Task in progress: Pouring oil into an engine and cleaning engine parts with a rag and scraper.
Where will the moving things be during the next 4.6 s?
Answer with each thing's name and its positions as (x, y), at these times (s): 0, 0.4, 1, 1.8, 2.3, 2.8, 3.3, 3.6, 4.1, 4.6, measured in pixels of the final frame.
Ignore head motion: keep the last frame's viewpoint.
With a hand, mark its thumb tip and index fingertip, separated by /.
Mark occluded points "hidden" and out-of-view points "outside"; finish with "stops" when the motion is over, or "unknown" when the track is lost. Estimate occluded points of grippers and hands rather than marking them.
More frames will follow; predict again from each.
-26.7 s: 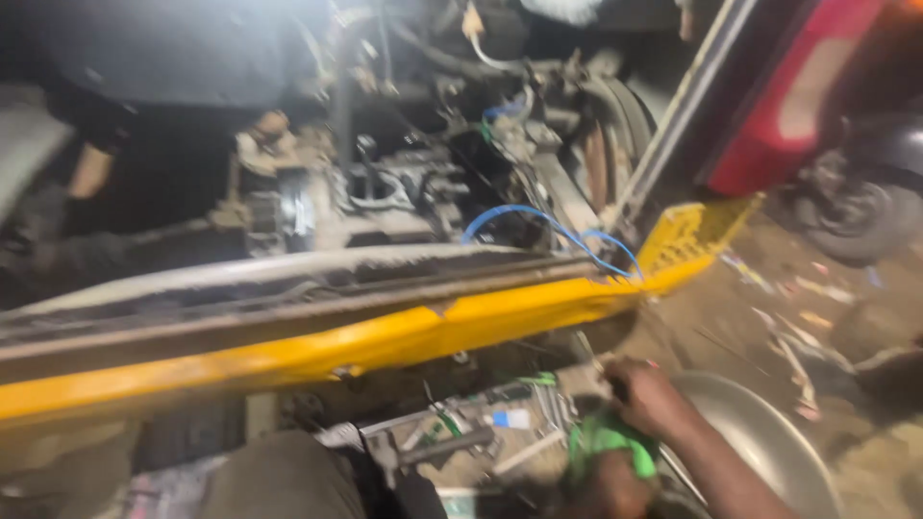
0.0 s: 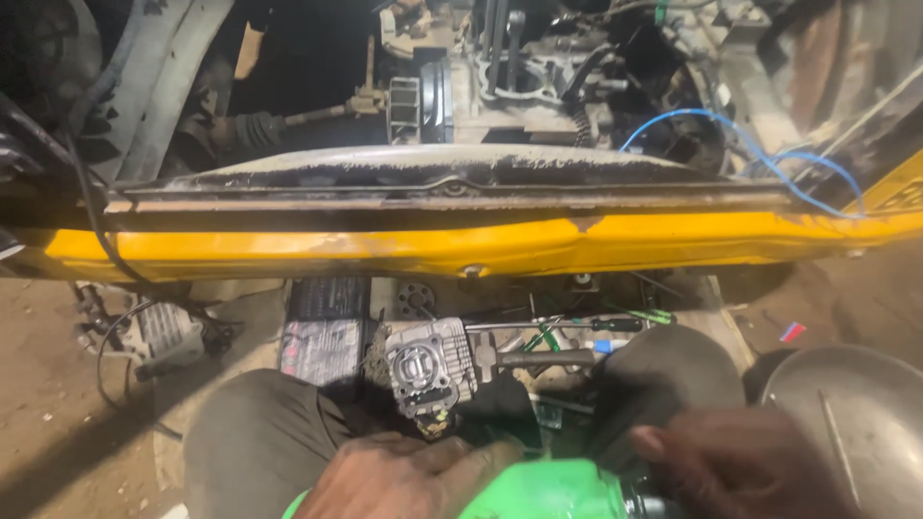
green plastic oil jug: (531, 493) (343, 501) (136, 510) (136, 510) hidden hidden hidden hidden hidden hidden
finned metal engine cylinder block: (430, 368) (430, 368) (430, 368) (431, 351) (434, 360) (323, 439) (272, 436) (296, 428) (296, 374) (296, 374)
black cloth rag: (499, 409) (499, 409) hidden hidden (501, 418) (529, 400) (666, 451) (689, 453) (554, 406) (591, 418)
right hand: (653, 445)/(664, 433) (529, 378)/(522, 353) (474, 356)/(475, 351) (490, 393)/(495, 395) (476, 400)/(486, 400) (486, 346)/(488, 334) (682, 277)/(694, 254) (695, 314)/(709, 245) outside/(500, 482) (662, 509)/(636, 457)

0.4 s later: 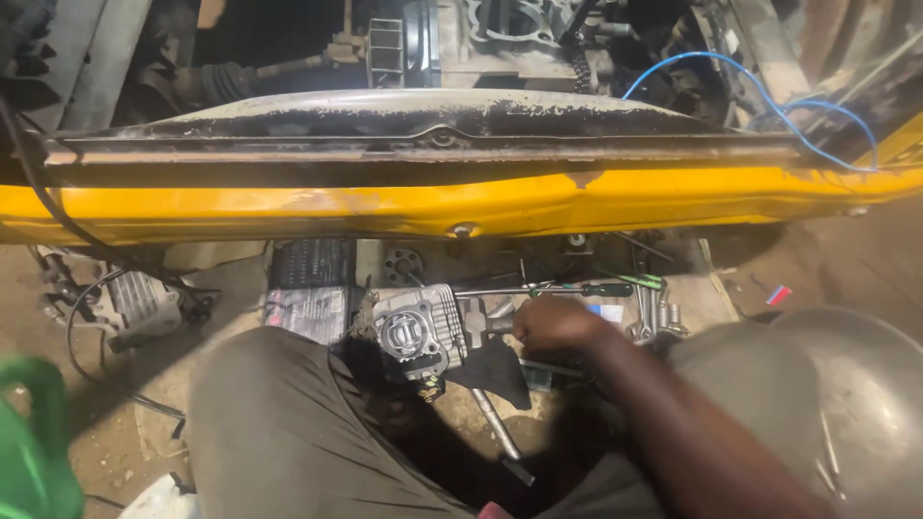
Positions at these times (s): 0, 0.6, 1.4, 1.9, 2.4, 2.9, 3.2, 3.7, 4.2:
green plastic oil jug: (339, 500) outside outside hidden hidden hidden hidden hidden hidden
finned metal engine cylinder block: (420, 332) (420, 332) (424, 335) (427, 345) (312, 441) (258, 437) (283, 428) (280, 371) (280, 371)
black cloth rag: (493, 373) hidden hidden (500, 401) (535, 388) (730, 455) (792, 473) (566, 394) (622, 410)
right hand: (526, 359)/(518, 333) (468, 338)/(469, 332) (485, 374)/(491, 376) (472, 382)/(481, 382) (482, 329)/(484, 317) (699, 249)/(712, 223) (717, 290)/(734, 212) (495, 511)/(503, 470) (672, 489)/(644, 438)

